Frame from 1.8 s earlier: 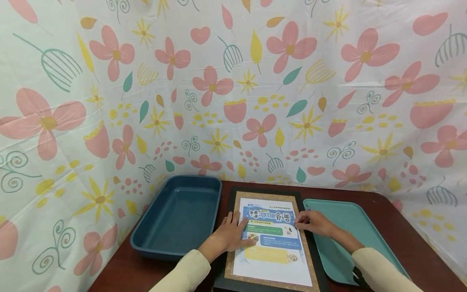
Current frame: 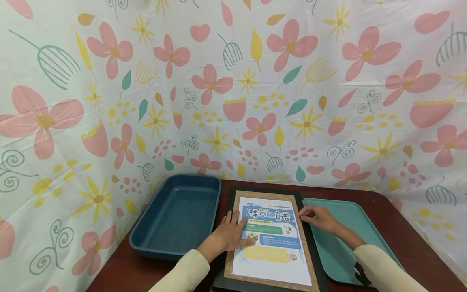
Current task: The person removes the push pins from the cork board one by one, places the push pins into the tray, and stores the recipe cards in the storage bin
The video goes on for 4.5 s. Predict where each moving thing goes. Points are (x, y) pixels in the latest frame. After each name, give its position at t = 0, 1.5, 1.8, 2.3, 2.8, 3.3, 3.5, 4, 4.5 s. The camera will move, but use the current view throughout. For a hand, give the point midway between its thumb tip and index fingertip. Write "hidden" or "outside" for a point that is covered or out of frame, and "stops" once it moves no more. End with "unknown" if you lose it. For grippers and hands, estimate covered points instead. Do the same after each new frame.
small push pin: (299, 217) (309, 214) (309, 213) (308, 212) hidden hidden hidden hidden hidden
right hand: (307, 218) (319, 215) (319, 215) (315, 214) (300, 221) stops

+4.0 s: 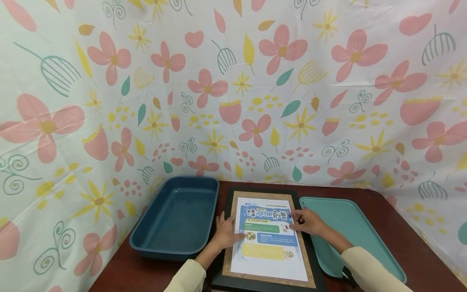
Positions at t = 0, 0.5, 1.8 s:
colorful printed recipe card: (268, 238) (268, 235) (220, 201)
left hand: (247, 226) (247, 221) (199, 190)

